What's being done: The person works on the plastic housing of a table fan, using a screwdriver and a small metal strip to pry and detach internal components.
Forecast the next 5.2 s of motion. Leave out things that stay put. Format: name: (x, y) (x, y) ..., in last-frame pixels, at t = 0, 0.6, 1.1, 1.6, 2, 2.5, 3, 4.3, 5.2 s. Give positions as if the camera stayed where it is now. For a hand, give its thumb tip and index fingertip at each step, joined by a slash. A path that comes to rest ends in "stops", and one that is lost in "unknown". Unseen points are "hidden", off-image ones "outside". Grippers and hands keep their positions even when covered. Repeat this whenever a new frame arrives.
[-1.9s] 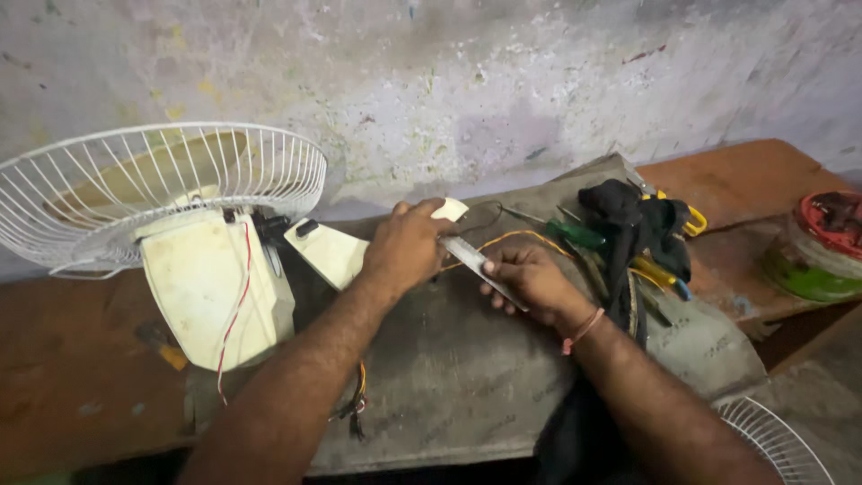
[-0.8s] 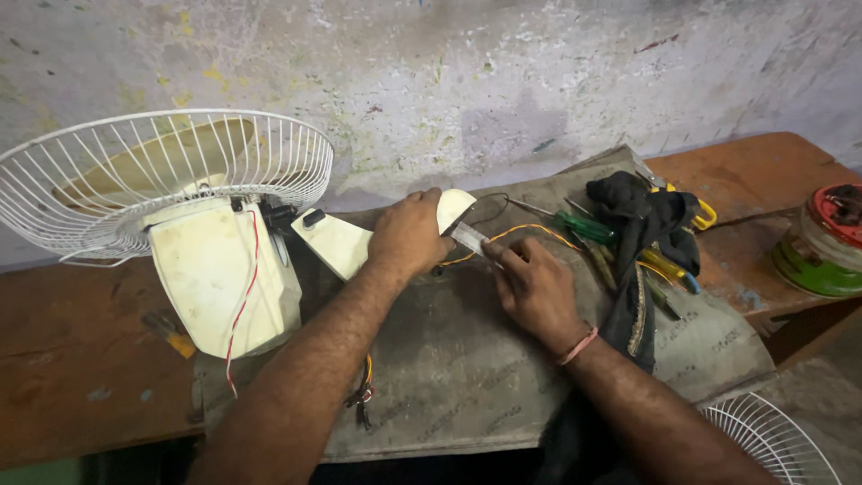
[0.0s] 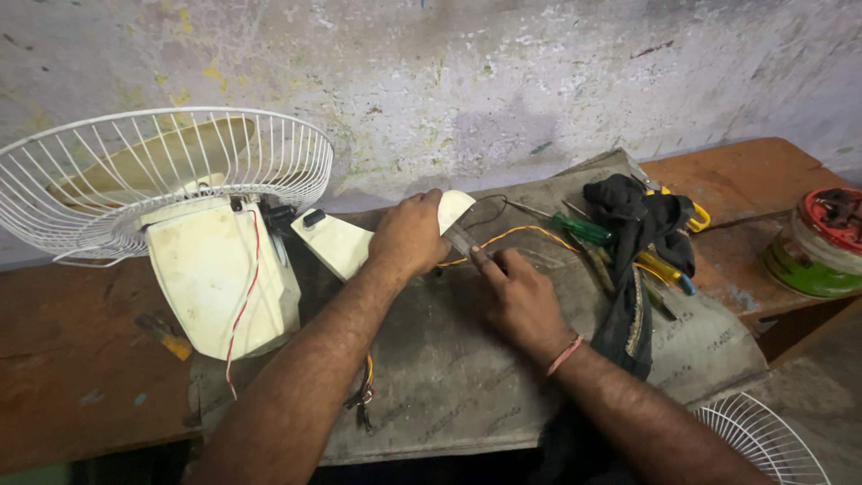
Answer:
flat metal strip: (470, 249) (470, 251) (468, 253) (468, 254) (469, 252) (476, 275) (476, 250) (466, 250) (469, 243)
right hand: (489, 289)/(473, 252) (483, 285)/(472, 257) (485, 290)/(472, 257) (488, 292)/(475, 256) (493, 287)/(476, 253) (481, 262)/(474, 275) (490, 271)/(481, 240) (484, 282)/(474, 243) (475, 268)/(475, 239)

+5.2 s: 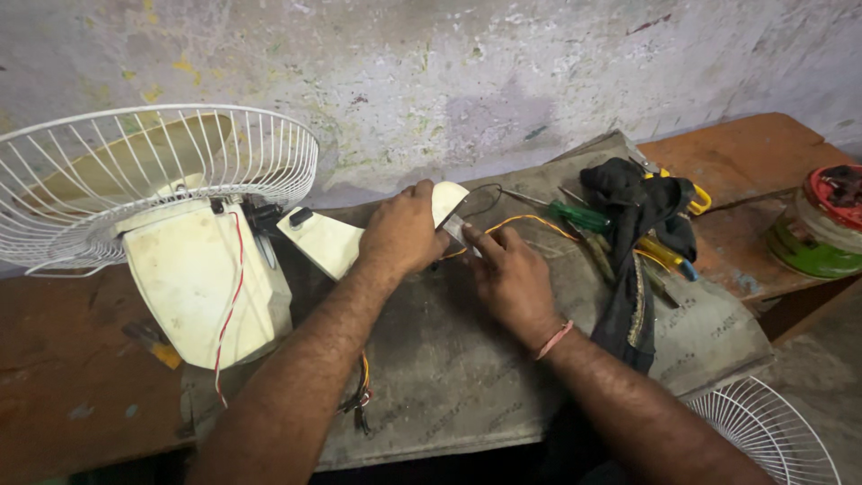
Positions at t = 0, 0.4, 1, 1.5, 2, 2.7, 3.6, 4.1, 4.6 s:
right hand: (469, 260)/(467, 230) (466, 260)/(465, 231) (465, 262)/(464, 231) (468, 267)/(464, 232) (477, 267)/(465, 229) (483, 279)/(466, 227) (460, 263)/(460, 229) (460, 256)/(455, 245) (460, 256)/(452, 245)

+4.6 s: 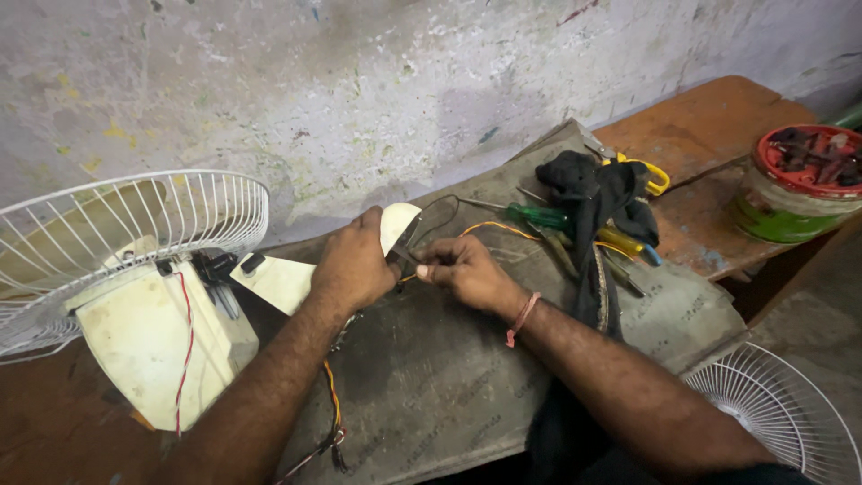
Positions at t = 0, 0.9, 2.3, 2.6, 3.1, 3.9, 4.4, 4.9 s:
white table fan with cream plastic base housing: (356, 269) (360, 273) (367, 266) (368, 266) (367, 267) (356, 266) (331, 258) (317, 262)
flat metal strip: (409, 261) (443, 219) (434, 226) (436, 226) (436, 225) (443, 213) (454, 204) (405, 189)
left hand: (395, 265)/(376, 220) (408, 247)/(388, 217) (412, 236)/(397, 202) (413, 235)/(398, 204) (413, 236)/(398, 201) (406, 228)/(402, 193) (376, 216)/(377, 166) (361, 221)/(365, 160)
right hand: (420, 275)/(411, 264) (451, 235)/(450, 207) (443, 236)/(440, 220) (443, 237)/(440, 221) (443, 236)/(441, 221) (449, 230)/(451, 205) (452, 219)/(460, 192) (411, 209)/(409, 174)

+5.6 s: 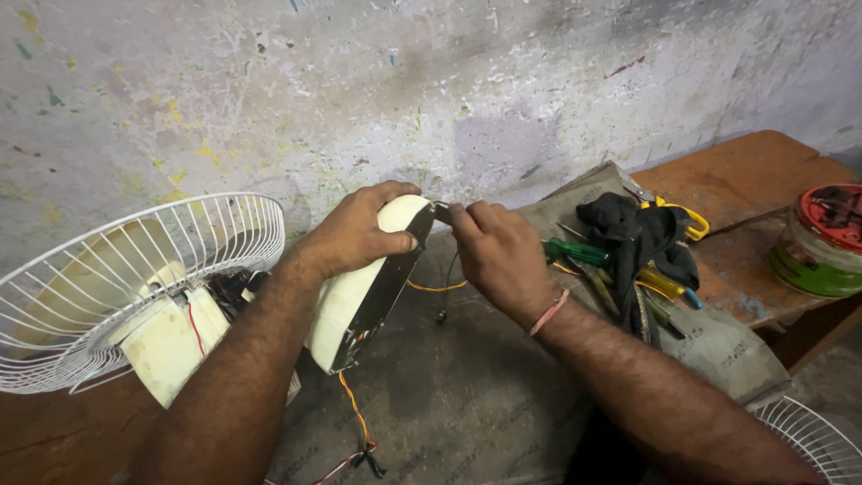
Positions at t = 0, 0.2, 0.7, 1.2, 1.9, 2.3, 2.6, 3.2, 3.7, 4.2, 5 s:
flat metal strip: (446, 216) (443, 214) (440, 217) (446, 223) (452, 226) (454, 229) (461, 227) (478, 268) (454, 221) stops
left hand: (409, 245)/(412, 193) (409, 244)/(414, 192) (411, 244)/(414, 193) (411, 247)/(416, 195) (413, 247)/(418, 198) (417, 235)/(413, 197) (443, 218)/(415, 195) (418, 231)/(439, 208) (418, 230)/(446, 200) (422, 232)/(444, 206) (425, 232)/(442, 210)
right hand: (462, 234)/(453, 207) (460, 247)/(450, 207) (460, 249)/(447, 211) (445, 235)/(455, 226) (446, 242)/(452, 213) (437, 218)/(425, 227) (440, 216)/(441, 232) (475, 276)/(469, 261) (465, 230)/(469, 227) (451, 228)/(461, 223) (455, 232)/(465, 230)

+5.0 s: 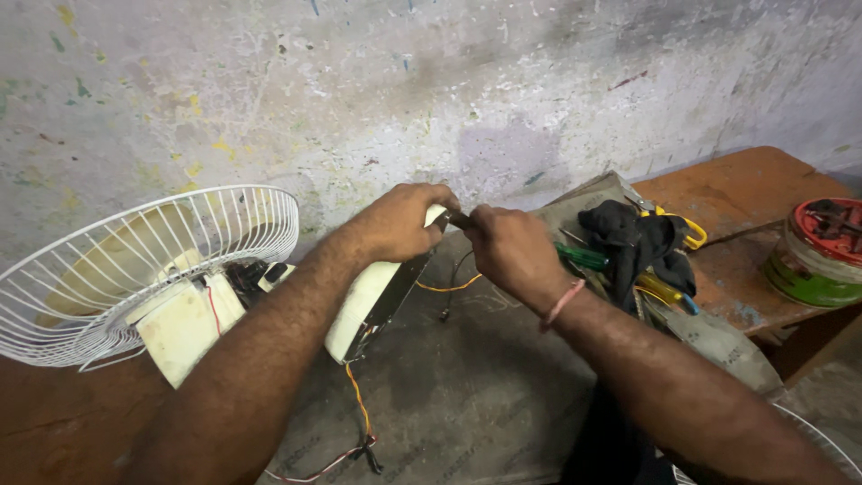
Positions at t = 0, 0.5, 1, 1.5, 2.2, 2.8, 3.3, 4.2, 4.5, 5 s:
flat metal strip: (462, 221) (463, 222) (466, 224) (462, 221) (458, 221) (462, 227) (473, 236) (482, 235) (487, 236) (480, 224)
right hand: (468, 230)/(478, 228) (467, 234)/(476, 226) (463, 231)/(472, 221) (473, 235)/(477, 231) (462, 240)/(472, 237) (460, 228)/(466, 239) (502, 260)/(500, 252) (500, 254)/(496, 241) (498, 256)/(508, 238) (497, 231)/(503, 243)

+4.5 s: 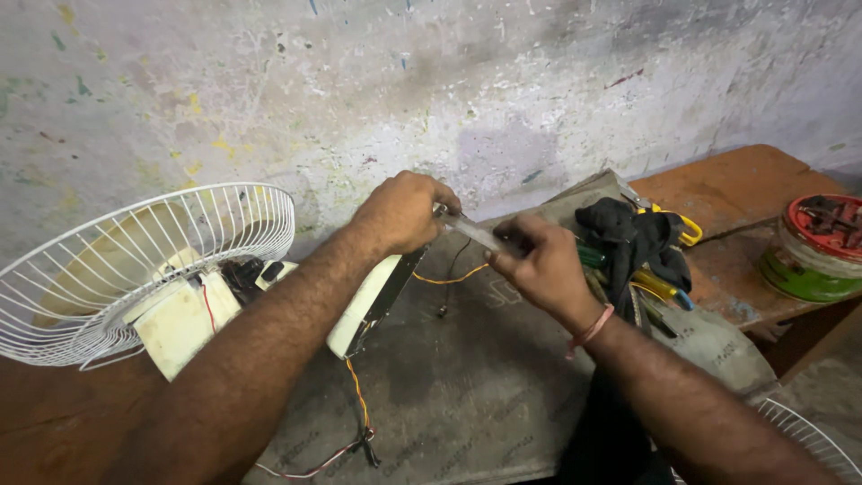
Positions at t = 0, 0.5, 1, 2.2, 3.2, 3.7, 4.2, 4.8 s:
flat metal strip: (482, 236) (476, 224) (481, 230) (490, 228) (461, 207) (447, 225) (476, 219) (478, 232)
left hand: (439, 226)/(455, 212) (439, 228)/(458, 203) (436, 225)/(457, 202) (437, 228)/(443, 198) (441, 236)/(444, 201) (436, 238)/(437, 200) (439, 232)/(439, 201) (433, 234)/(450, 204)
right hand: (493, 256)/(503, 238) (492, 231)/(498, 243) (492, 253)/(493, 227) (496, 244)/(504, 229) (455, 218)/(456, 223) (450, 232)/(456, 224) (460, 227)/(454, 244) (499, 264)/(489, 230)

